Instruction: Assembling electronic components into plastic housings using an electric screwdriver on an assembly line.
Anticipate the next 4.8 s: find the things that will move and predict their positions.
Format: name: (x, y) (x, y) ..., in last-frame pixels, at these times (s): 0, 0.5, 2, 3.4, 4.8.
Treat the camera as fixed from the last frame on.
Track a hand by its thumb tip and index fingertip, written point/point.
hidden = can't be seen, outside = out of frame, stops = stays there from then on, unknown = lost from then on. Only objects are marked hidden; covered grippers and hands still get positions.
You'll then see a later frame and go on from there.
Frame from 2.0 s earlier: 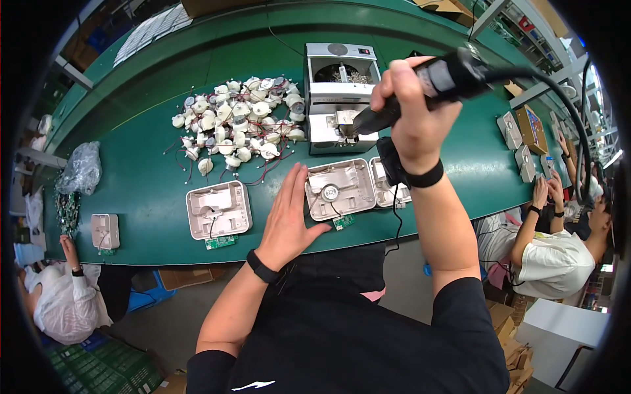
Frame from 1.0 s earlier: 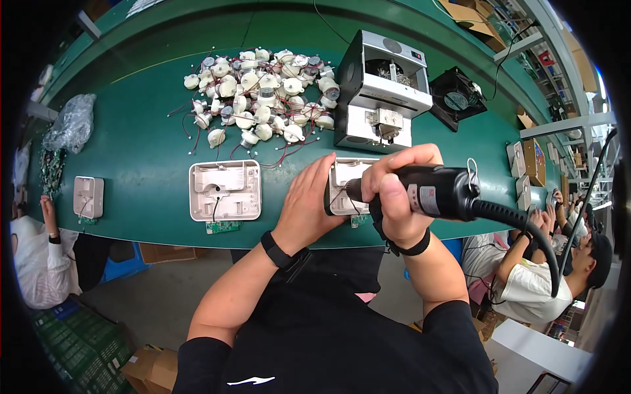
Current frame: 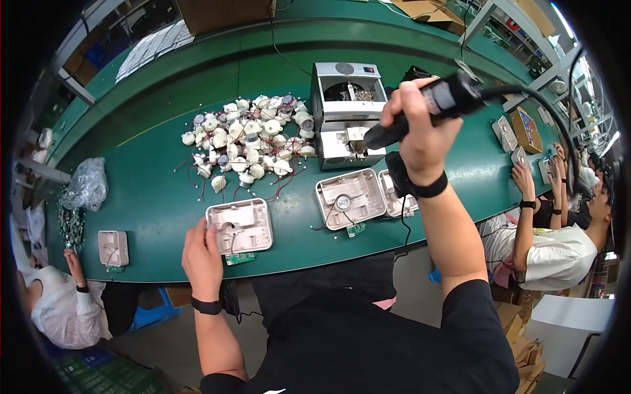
black electric screwdriver: (424, 110) (446, 168) (429, 221) (346, 202) (301, 195)
white plastic housing with circuit board: (240, 227) (284, 218) (290, 215) stops
small white motor with wires: (219, 182) (219, 182) (190, 220) (282, 215) hidden
left hand: (210, 229)/(202, 221) (255, 220)/(248, 215) (176, 224)/(184, 205) (279, 225)/(280, 207) (280, 223)/(276, 205)
right hand: (409, 87)/(408, 84) (454, 147)/(442, 133) (438, 229)/(429, 188) (303, 210)/(317, 181) (266, 206)/(269, 185)

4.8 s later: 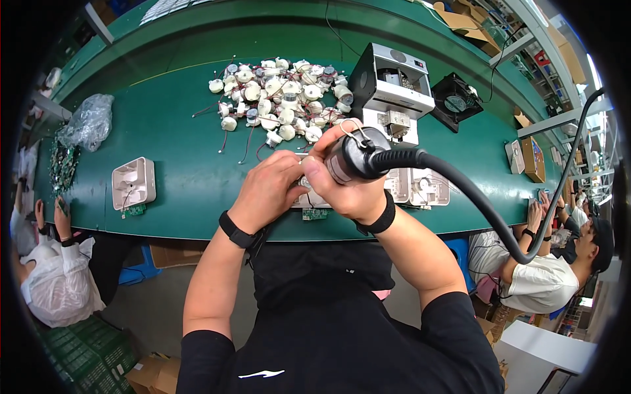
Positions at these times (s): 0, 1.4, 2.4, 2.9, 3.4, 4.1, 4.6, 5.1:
black electric screwdriver: (350, 161) (470, 112) (349, 157) (402, 176) (461, 227) (518, 212) (525, 180) (531, 226)
white plastic housing with circuit board: (429, 186) (429, 186) (429, 186) (442, 185) (453, 185) (481, 193) (499, 180) (498, 179)
white plastic housing with circuit board: (394, 184) (394, 184) (394, 184) (402, 181) (408, 179) (446, 186) (478, 171) (475, 169)
white plastic housing with circuit board: (314, 189) (314, 189) (314, 189) (320, 179) (328, 182) (379, 184) (441, 165) (441, 161)
small white motor with wires: hidden (305, 184) (311, 183) (314, 183) (318, 184) (372, 185) (439, 164) (441, 160)
left hand: (304, 189)/(305, 170) (306, 193)/(278, 158) (320, 192)/(295, 157) (308, 195)/(281, 163) (296, 207)/(288, 186) (351, 206)/(340, 187) (426, 206)/(417, 165) (213, 165)/(190, 153)
right hand: (308, 165)/(319, 143) (461, 89)/(459, 88) (309, 159)/(322, 139) (366, 167)/(383, 146) (449, 217)/(455, 216) (523, 199)/(523, 200) (531, 165)/(527, 170) (551, 226)/(550, 221)

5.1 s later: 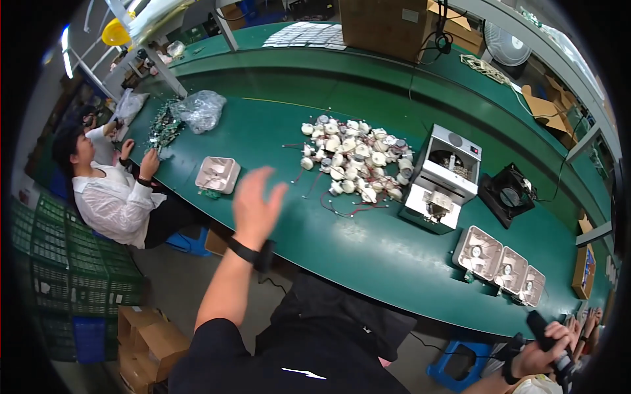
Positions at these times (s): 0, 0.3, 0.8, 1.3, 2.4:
black electric screwdriver: (548, 343) (507, 324) (481, 273) (484, 275) (480, 288)
white plastic housing with circuit board: (217, 174) (217, 175) (279, 216) (397, 260) (397, 260)
left hand: (283, 188)/(270, 172) (196, 172)/(192, 174) (247, 209)/(250, 204) (349, 240)/(350, 235) (365, 258)/(377, 244)
right hand: (568, 345)/(568, 340) (516, 317)/(523, 310) (475, 260)/(489, 251) (473, 257)/(489, 252) (468, 268)/(483, 267)

